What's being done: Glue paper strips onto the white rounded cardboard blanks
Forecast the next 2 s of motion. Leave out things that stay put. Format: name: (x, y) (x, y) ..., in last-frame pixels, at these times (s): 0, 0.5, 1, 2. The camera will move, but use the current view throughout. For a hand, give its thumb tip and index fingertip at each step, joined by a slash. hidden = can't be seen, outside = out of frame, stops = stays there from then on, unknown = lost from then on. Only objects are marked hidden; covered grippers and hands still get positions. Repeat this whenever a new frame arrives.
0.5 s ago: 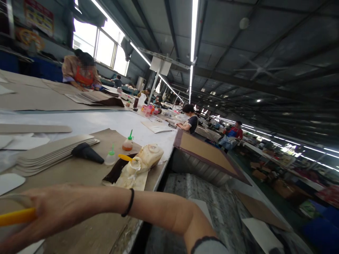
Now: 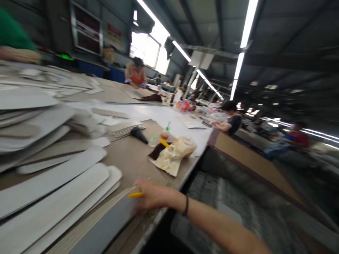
yellow-handled glue brush: (138, 195) (141, 192) (154, 181) outside
stack of white cardboard blanks: (98, 227) outside outside outside
right hand: (132, 222)/(135, 197) (130, 211)/(135, 198) (140, 177)/(137, 181) outside

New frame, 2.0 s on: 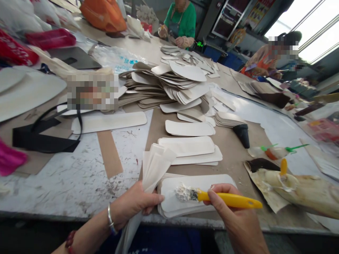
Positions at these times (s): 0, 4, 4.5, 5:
yellow-handled glue brush: (220, 199) hidden hidden (276, 231)

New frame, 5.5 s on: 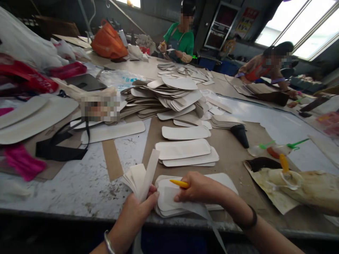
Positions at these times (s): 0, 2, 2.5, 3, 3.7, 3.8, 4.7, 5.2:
yellow-handled glue brush: (182, 184) (222, 182) (238, 187) (241, 191) (248, 197) (248, 199) (259, 199) (255, 189)
bundle of paper strips: (140, 188) hidden hidden (136, 180) (139, 180) (140, 179) (139, 179) (138, 172)
white rounded cardboard blank: (195, 192) (195, 192) (195, 192) (189, 193) (188, 199) (188, 200) (191, 183) (195, 181)
translucent paper strip: (201, 211) (188, 196) (188, 195) (188, 194) (187, 199) (187, 200) (190, 184) (195, 182)
right hand: (177, 201)/(189, 199) (222, 183)/(222, 185) (241, 186)/(231, 184) (237, 187)/(230, 183) (228, 193)/(232, 204) (227, 194)/(231, 205) (239, 186)/(236, 197) (234, 183)/(236, 195)

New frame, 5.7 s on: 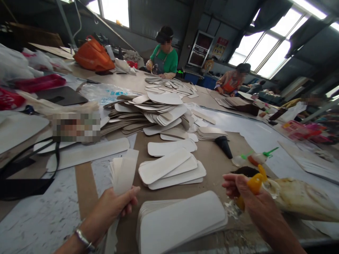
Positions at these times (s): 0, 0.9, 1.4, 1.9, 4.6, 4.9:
yellow-handled glue brush: (249, 190) (193, 233) (220, 226) (245, 222) (214, 228) (181, 216)
bundle of paper strips: (122, 182) (126, 215) (126, 212) (126, 212) (121, 222) (124, 216)
translucent paper strip: hidden hidden hidden hidden outside (196, 246)
left hand: (143, 185)/(137, 204) (146, 226)/(138, 238) (145, 224)/(137, 238) (144, 223)/(132, 247) (143, 231)/(138, 229) (145, 225)/(139, 238)
right hand: (237, 174)/(224, 177) (179, 223)/(179, 230) (205, 215)/(206, 219) (233, 213)/(232, 215) (202, 235)/(210, 248) (176, 235)/(186, 238)

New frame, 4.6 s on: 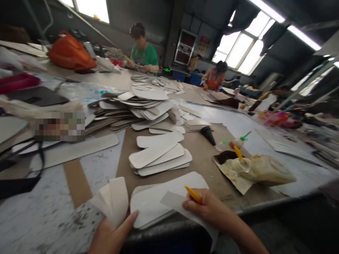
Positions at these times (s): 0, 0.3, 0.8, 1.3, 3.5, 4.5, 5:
yellow-handled glue brush: (195, 195) (168, 191) (159, 186) (203, 184) (221, 191) (212, 188) (214, 186)
bundle of paper strips: (113, 205) (116, 198) (117, 195) (118, 192) (114, 199) (111, 197) hidden
white rounded cardboard blank: (168, 198) (168, 198) (168, 198) (164, 195) (171, 200) (162, 197) (161, 198)
translucent paper strip: (193, 215) (180, 211) (176, 203) (165, 197) (172, 200) (163, 199) (161, 199)
left hand: (135, 208)/(130, 209) (136, 201)/(131, 214) (136, 197)/(129, 215) (135, 200)/(127, 219) (131, 203)/(122, 224) (129, 199)/(124, 212) unknown
right hand: (185, 202)/(191, 210) (163, 207)/(172, 207) (156, 198)/(163, 197) (196, 187)/(200, 194) (202, 189)/(205, 198) (196, 187)/(202, 197) (201, 183)/(203, 195)

